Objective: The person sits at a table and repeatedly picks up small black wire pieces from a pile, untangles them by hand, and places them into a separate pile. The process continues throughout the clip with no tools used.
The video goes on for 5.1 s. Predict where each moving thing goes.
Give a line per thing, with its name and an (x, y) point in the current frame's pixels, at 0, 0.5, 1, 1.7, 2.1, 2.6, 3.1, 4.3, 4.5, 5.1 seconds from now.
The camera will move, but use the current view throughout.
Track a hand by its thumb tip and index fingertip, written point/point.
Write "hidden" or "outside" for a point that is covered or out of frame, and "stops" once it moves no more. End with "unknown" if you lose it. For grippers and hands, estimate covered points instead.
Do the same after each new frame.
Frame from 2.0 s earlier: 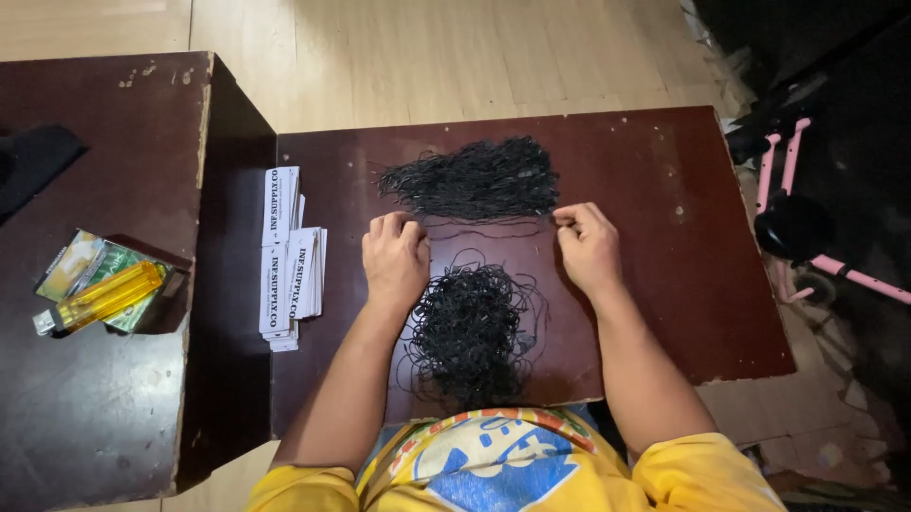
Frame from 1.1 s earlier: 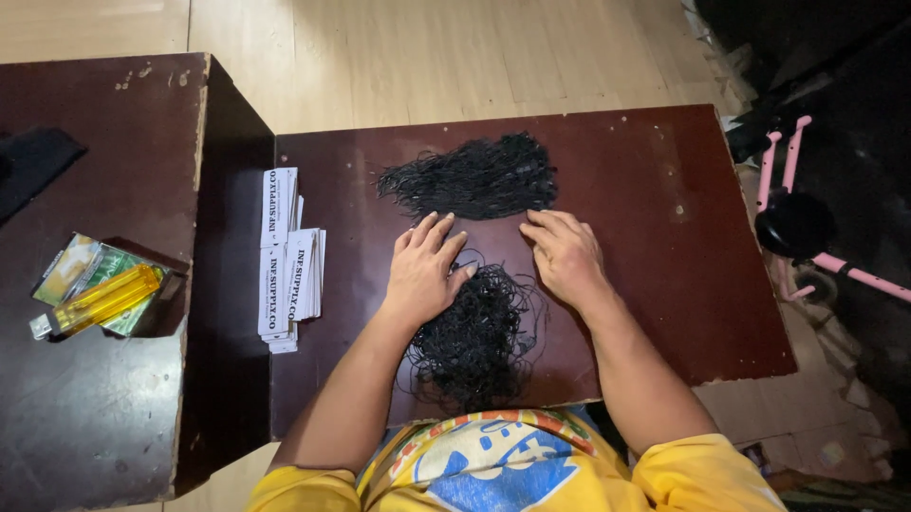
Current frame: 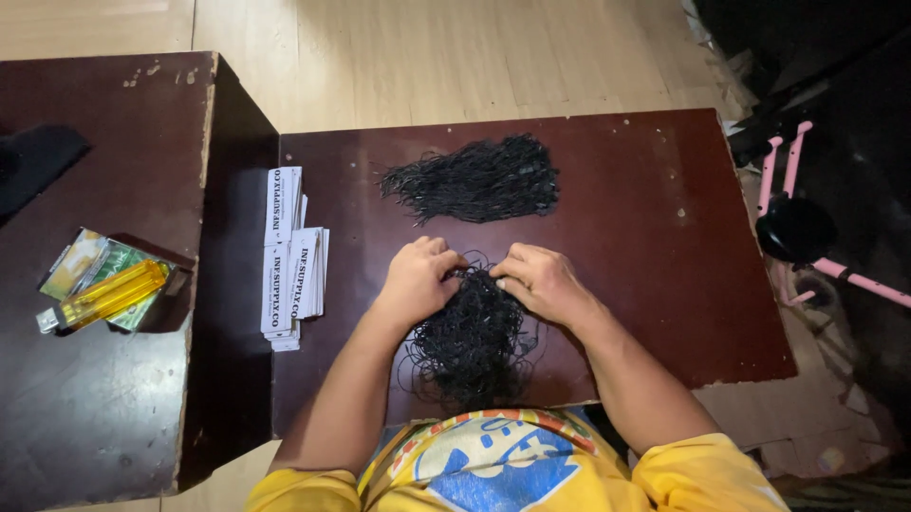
thin black wire piece: hidden hidden (494, 280) (525, 251) (518, 257) (520, 257) (491, 235) (485, 233) (485, 224) (482, 225)
left hand: (458, 281)/(459, 268) (468, 263)/(461, 261) (497, 284)/(494, 283) (476, 273)/(477, 271) (468, 267)/(473, 265) (495, 289)/(499, 286) (440, 238)/(431, 240) (427, 254)/(424, 246) stops
right hand: (496, 280)/(496, 277) (499, 273)/(495, 267) (497, 280)/(487, 273) (581, 214)/(578, 220) (568, 220)/(569, 226) (550, 229)/(551, 239) (549, 230)/(551, 227) (554, 237)/(546, 232) (553, 237)/(546, 228) (541, 238)/(545, 220)

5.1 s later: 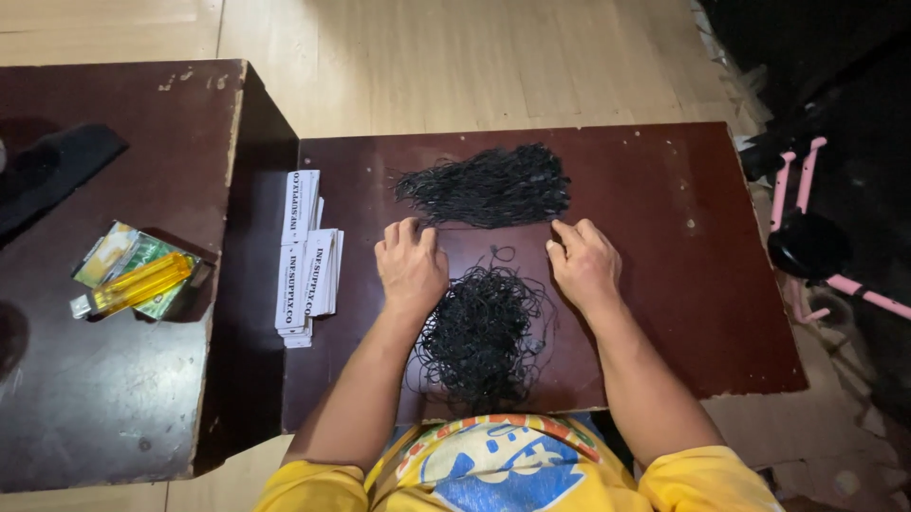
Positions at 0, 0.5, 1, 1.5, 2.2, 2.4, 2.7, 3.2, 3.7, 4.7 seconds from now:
thin black wire piece: hidden hidden hidden hidden (507, 277) (514, 289) (525, 253) (493, 237) (495, 231) (492, 225)
left hand: (437, 251)/(431, 242) (475, 266)/(475, 252) (449, 250)/(463, 239) (483, 276)/(487, 273) (497, 282)/(494, 233) (514, 306)/(518, 261) (482, 268)/(486, 270) (441, 240)/(438, 236) (431, 250)/(441, 237) (481, 274)/(477, 241)
right hand: (549, 244)/(553, 226) (530, 256)/(524, 245) (522, 259)/(512, 249) (512, 261)/(517, 260) (513, 267)/(512, 274) (511, 268)/(508, 271) (572, 228)/(570, 227) (551, 235)/(550, 229) (564, 242)/(552, 238) (537, 257)/(527, 239)

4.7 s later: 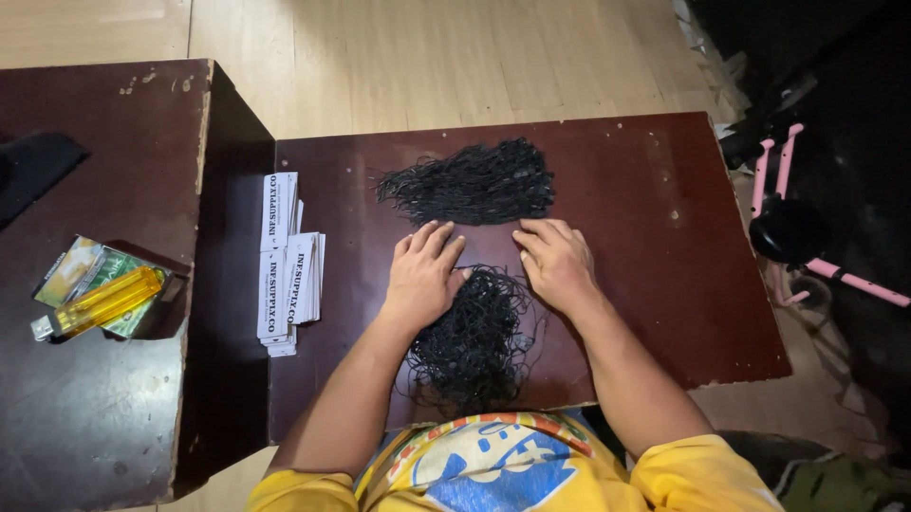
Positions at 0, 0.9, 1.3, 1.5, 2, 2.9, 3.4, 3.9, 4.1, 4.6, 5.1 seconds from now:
thin black wire piece: hidden hidden hidden hidden (489, 282) (492, 284) (505, 266) (510, 281) (514, 254) (483, 237) (484, 237)
left hand: (468, 273)/(462, 240) (448, 273)/(454, 265) (457, 277)/(462, 269) (458, 278)/(463, 270) (488, 286)/(486, 273) (491, 291)/(487, 284) (472, 297)/(470, 310) (503, 304)/(504, 297) (469, 270)/(473, 274) (428, 246)/(423, 243) (415, 244)/(419, 234)
right hand: (524, 253)/(513, 236) (489, 282)/(481, 279) (477, 287)/(480, 286) (497, 271)/(495, 269) (492, 277)/(492, 274) (494, 273)/(495, 268) (534, 240)/(542, 241) (515, 259)/(517, 266) (557, 226)/(561, 228) (542, 233)/(543, 228) (561, 233)/(551, 229)

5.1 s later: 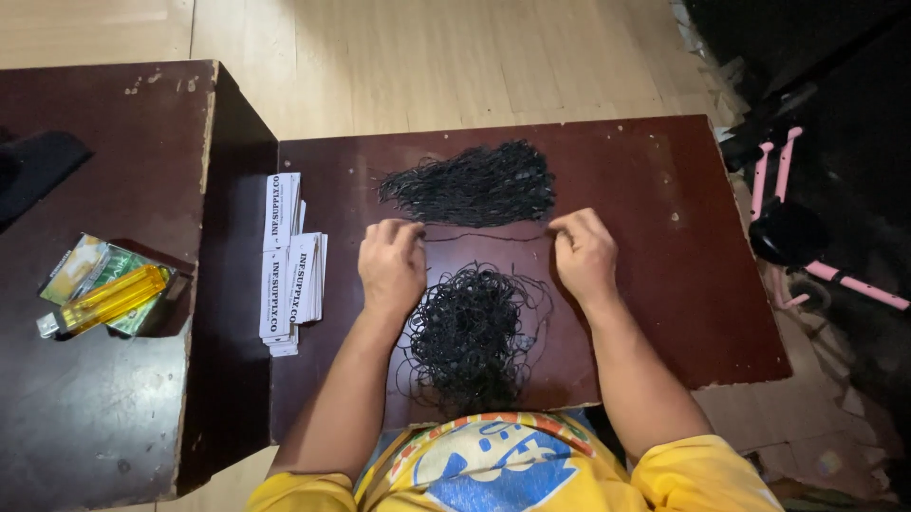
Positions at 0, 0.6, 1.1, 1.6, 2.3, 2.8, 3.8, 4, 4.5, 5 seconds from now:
left hand: (416, 243)/(421, 233) (441, 256)/(437, 238) (443, 256)/(433, 224) (461, 279)/(463, 269) (465, 274)/(467, 272) (429, 243)/(435, 236) (469, 270)/(472, 263) (474, 279)/(479, 268) (470, 281)/(460, 284) (461, 262)/(466, 259)
right hand: (562, 233)/(552, 228) (548, 240)/(538, 234) (543, 241)/(538, 224) (543, 240)/(539, 221) (499, 271)/(489, 263) (503, 272)/(502, 273) (490, 274)/(494, 278) (499, 265)/(499, 267) (500, 255)/(495, 258) (476, 288)/(477, 278)

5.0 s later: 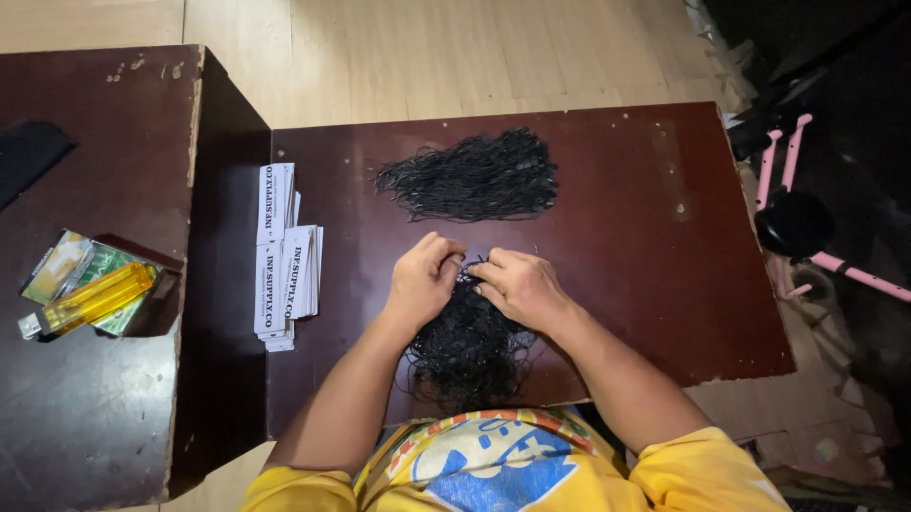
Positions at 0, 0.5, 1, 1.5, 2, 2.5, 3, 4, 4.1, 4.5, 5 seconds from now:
thin black wire piece: hidden hidden hidden hidden (484, 267) (484, 278) (514, 250) (481, 226) stops
left hand: (461, 258)/(465, 255) (485, 283)/(488, 260) (487, 284)/(487, 272) (470, 265)/(470, 259) (479, 275)/(480, 253) (482, 281)/(484, 257) (472, 267)/(476, 279) (403, 238)/(405, 232) (408, 241)/(412, 234) (420, 248)/(424, 236) (427, 248)/(422, 229)
right hand: (475, 285)/(477, 274) (493, 277)/(492, 265) (495, 270)/(492, 262) (505, 270)/(497, 271) (495, 267)/(487, 259) (488, 279)/(489, 279) (554, 223)/(553, 219) (558, 224)/(556, 220) (560, 227)/(552, 225) (552, 237)/(542, 233) (546, 236)/(541, 221)

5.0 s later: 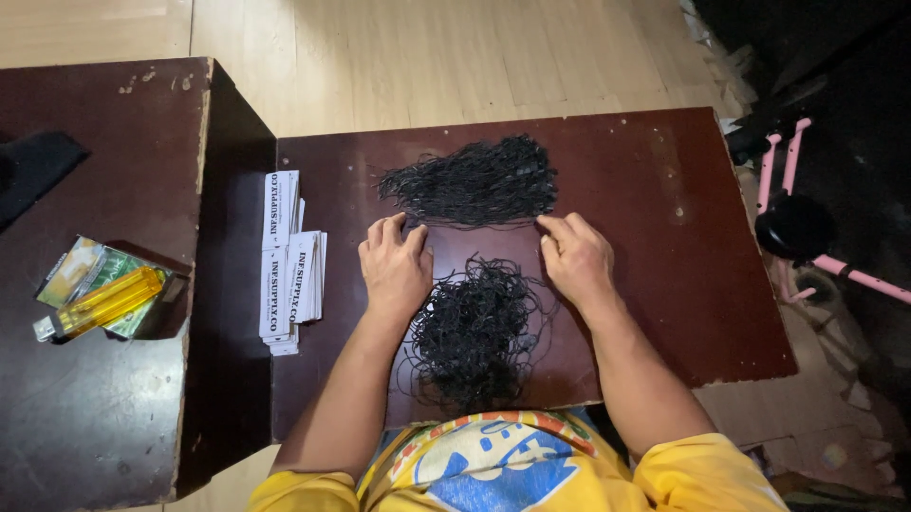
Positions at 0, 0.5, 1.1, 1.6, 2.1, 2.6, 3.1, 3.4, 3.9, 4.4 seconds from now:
left hand: (428, 251)/(424, 232) (427, 251)/(424, 231) (460, 270)/(464, 250) (436, 246)/(447, 236) (475, 293)/(469, 281) (478, 275)/(480, 262) (494, 290)/(487, 281) (482, 277)/(480, 279) (488, 287)/(481, 281) (481, 282)/(483, 273)
right hand: (546, 239)/(541, 224) (539, 242)/(535, 226) (538, 243)/(536, 236) (528, 246)/(517, 239) (488, 277)/(487, 275) (506, 266)/(509, 272) (494, 274)/(496, 285) (499, 267)/(503, 281) (496, 268)/(497, 278) (491, 282)/(496, 286)

